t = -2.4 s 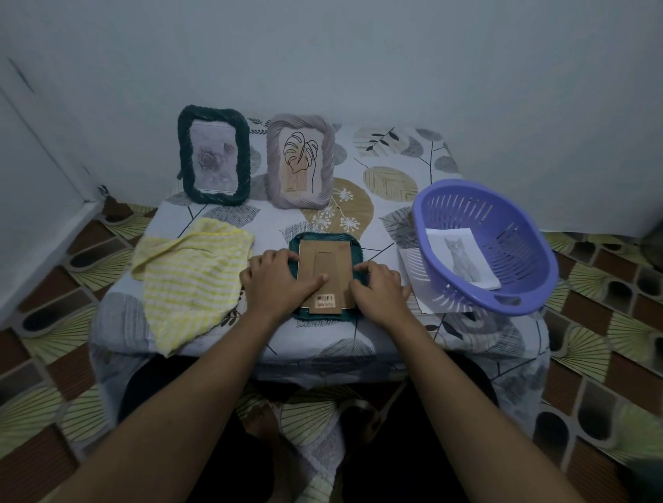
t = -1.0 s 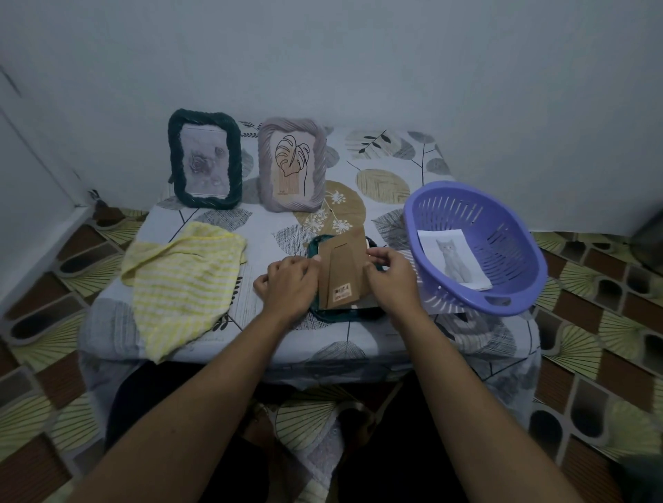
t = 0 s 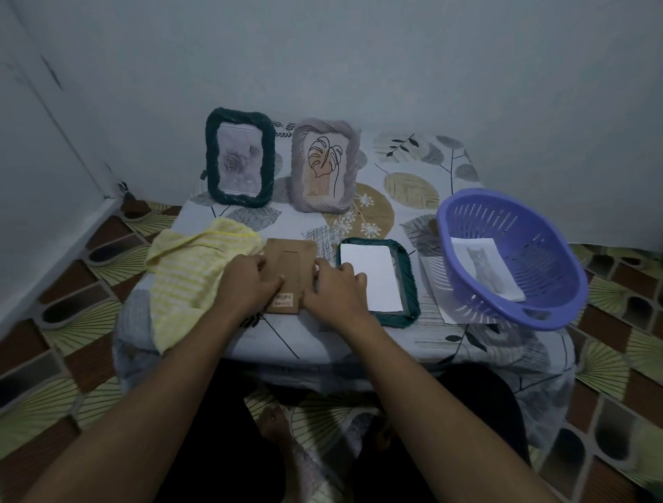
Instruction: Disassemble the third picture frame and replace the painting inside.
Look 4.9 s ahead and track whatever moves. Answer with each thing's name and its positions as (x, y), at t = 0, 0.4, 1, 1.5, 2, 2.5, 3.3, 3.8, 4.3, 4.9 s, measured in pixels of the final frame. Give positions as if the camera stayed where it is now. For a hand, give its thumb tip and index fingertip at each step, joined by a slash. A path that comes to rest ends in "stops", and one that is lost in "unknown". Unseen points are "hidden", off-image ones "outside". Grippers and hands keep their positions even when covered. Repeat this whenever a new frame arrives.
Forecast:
white paper picture: (371, 276) (371, 276) (369, 277) (370, 272) (380, 261) (433, 265) (460, 299) stops
cat drawing on paper: (487, 269) (487, 269) (487, 269) (487, 269) (487, 269) (487, 269) (487, 269) (481, 255) (477, 255) (460, 218)
left hand: (282, 276)/(262, 262) (287, 277)/(280, 261) (365, 269)/(342, 243) (355, 258)/(353, 234) (348, 240)/(360, 235) (391, 251)/(403, 247) (424, 264)/(422, 259) (449, 250)/(445, 250) (450, 250)/(443, 250) (420, 242)/(421, 243)
right hand: (311, 283)/(315, 270) (323, 280)/(321, 269) (393, 281)/(395, 263) (391, 285)/(395, 265) (439, 257)/(438, 233) (471, 261)/(464, 254) (452, 265)/(452, 254) (476, 278)/(480, 273) (476, 279)/(487, 272) (471, 235)/(473, 240)

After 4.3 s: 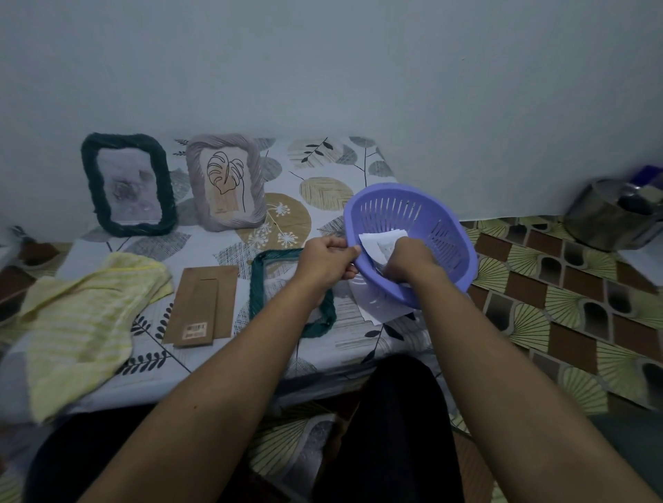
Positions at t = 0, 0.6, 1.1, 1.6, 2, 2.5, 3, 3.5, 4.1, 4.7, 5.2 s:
brown cardboard frame backing: (202, 305) (202, 305) (202, 305) (202, 305) (202, 305) (202, 305) (202, 305) (202, 305) (207, 303) (220, 267) (289, 272)
cat drawing on paper: (383, 249) (350, 218) (258, 268) (287, 292) (287, 295) (283, 292) (284, 291) (276, 292) (280, 287) stops
left hand: (356, 249)/(350, 249) (325, 245)/(327, 246) (263, 277)/(271, 274) (276, 293)/(261, 276) (274, 290)/(257, 281) (270, 288)/(260, 286) (270, 286)/(262, 283) (248, 283)/(248, 290) (191, 306)/(177, 311) (188, 274)/(183, 264) (268, 278)/(260, 277)
right hand: (389, 271)/(398, 262) (367, 231)/(371, 236) (280, 262)/(282, 259) (305, 293)/(316, 283) (306, 296)/(321, 275) (303, 290)/(316, 268) (306, 289)/(321, 274) (289, 283)/(298, 266) (228, 316)/(237, 317) (245, 284)/(245, 268) (320, 280)/(314, 269)

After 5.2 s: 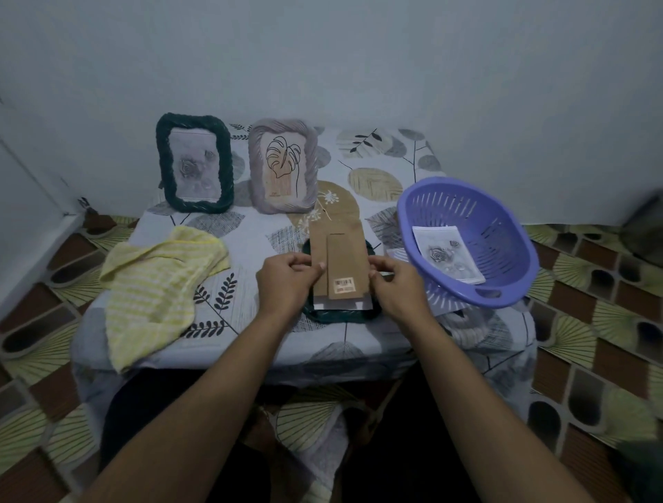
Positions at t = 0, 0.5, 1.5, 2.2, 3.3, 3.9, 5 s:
brown cardboard frame backing: (340, 258) (346, 273) (338, 278) stops
left hand: (323, 262)/(315, 260) (329, 272)/(317, 265) (322, 277)/(310, 272) (314, 275)/(310, 273) (315, 244)/(312, 234) (312, 241)/(314, 239) (329, 284)/(300, 251)
right hand: (372, 268)/(366, 257) (378, 283)/(370, 274) (364, 294)/(364, 277) (358, 297)/(364, 277) (334, 274)/(335, 253) (334, 274)/(334, 253) (343, 273)/(334, 252)

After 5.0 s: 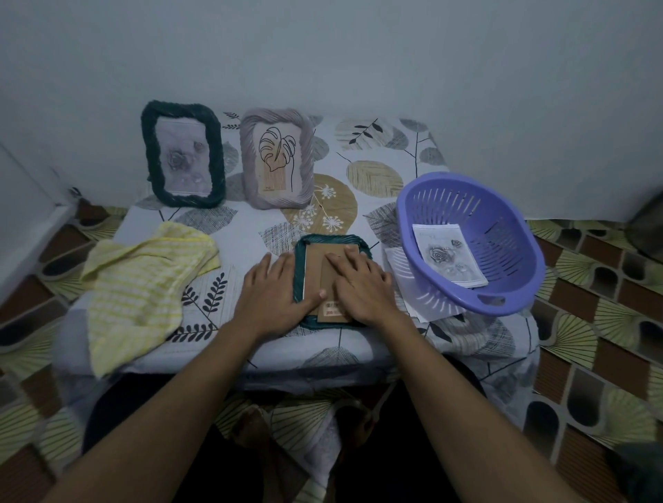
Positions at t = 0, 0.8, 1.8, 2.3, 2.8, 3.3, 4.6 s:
left hand: (323, 286)/(293, 250) (324, 289)/(291, 249) (324, 288)/(291, 249) (324, 288)/(291, 249) (315, 288)/(301, 250) (316, 317)/(317, 300) (310, 274)/(302, 257)
right hand: (339, 274)/(329, 251) (348, 253)/(364, 245) (349, 252)/(360, 244) (347, 255)/(354, 236) (337, 275)/(342, 251) stops

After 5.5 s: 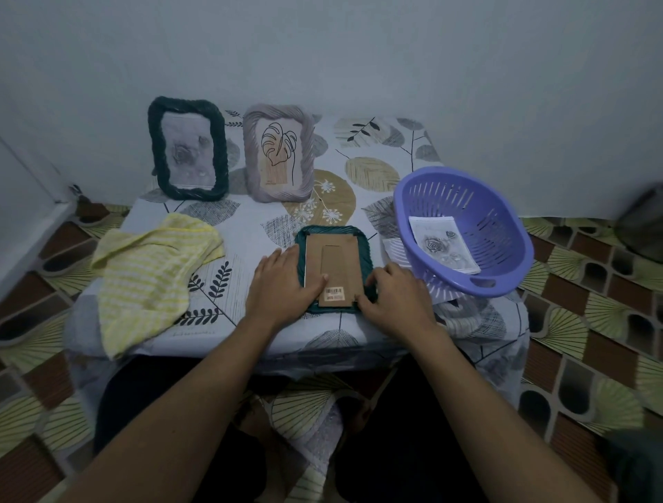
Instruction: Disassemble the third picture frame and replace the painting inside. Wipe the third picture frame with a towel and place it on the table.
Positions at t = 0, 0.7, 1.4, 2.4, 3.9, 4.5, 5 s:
dark green picture frame: (335, 269) (334, 268) (334, 269) (314, 265) (288, 261) (282, 241) (281, 243)
brown cardboard frame backing: (334, 269) (333, 268) (333, 269) (311, 264) hidden hidden hidden
cat drawing on paper: hidden hidden hidden hidden (287, 259) (279, 222) (280, 206)
yellow checked towel: (151, 276) (151, 276) (151, 276) (151, 276) (143, 275) (204, 276) (215, 268)
left hand: (323, 271)/(303, 250) (323, 269)/(302, 252) (323, 270)/(301, 252) (277, 254)/(284, 246) (201, 258)/(174, 239) (281, 271)/(286, 239) (293, 272)/(293, 228)
right hand: (359, 291)/(369, 285) (363, 293)/(371, 294) (367, 292)/(360, 289) (326, 275)/(317, 260) (310, 239)/(303, 238) (305, 230)/(297, 218) (310, 225)/(295, 216)

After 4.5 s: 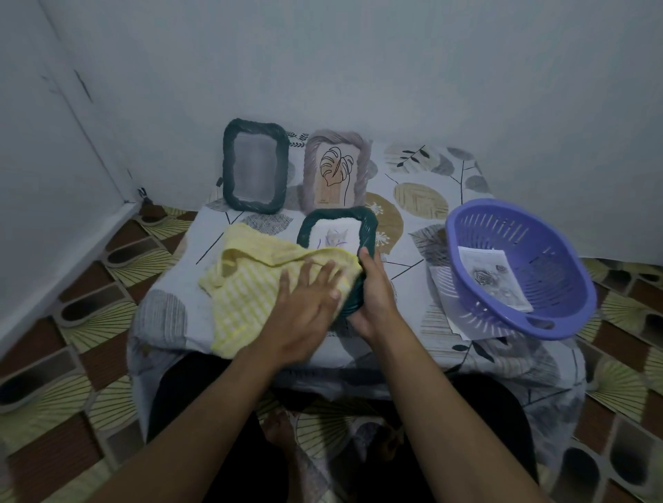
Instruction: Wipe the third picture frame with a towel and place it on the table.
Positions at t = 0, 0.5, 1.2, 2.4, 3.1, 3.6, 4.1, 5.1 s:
dark green picture frame: (336, 259) (336, 261) (344, 251) (331, 257) (323, 266) (343, 259) (338, 253) (333, 255)
cat drawing on paper: (335, 241) (339, 226) (345, 233) (329, 257) (322, 266) (345, 238) (345, 222) (332, 253)
yellow checked towel: (269, 285) (280, 280) (276, 282) (265, 284) (267, 291) (287, 297) (284, 291) (275, 293)
left hand: (337, 288)/(342, 258) (347, 290)/(351, 248) (331, 282)/(327, 242) (295, 220)/(298, 222) (285, 218)/(289, 227) (342, 290)/(332, 245) (335, 272)/(317, 230) (253, 220)/(267, 234)
right hand: (358, 251)/(351, 238) (365, 247)/(352, 237) (373, 240)/(360, 229) (366, 245)/(352, 234) (355, 249)/(343, 236) (377, 246)/(362, 235) (368, 238)/(353, 229) (389, 231)/(360, 236)

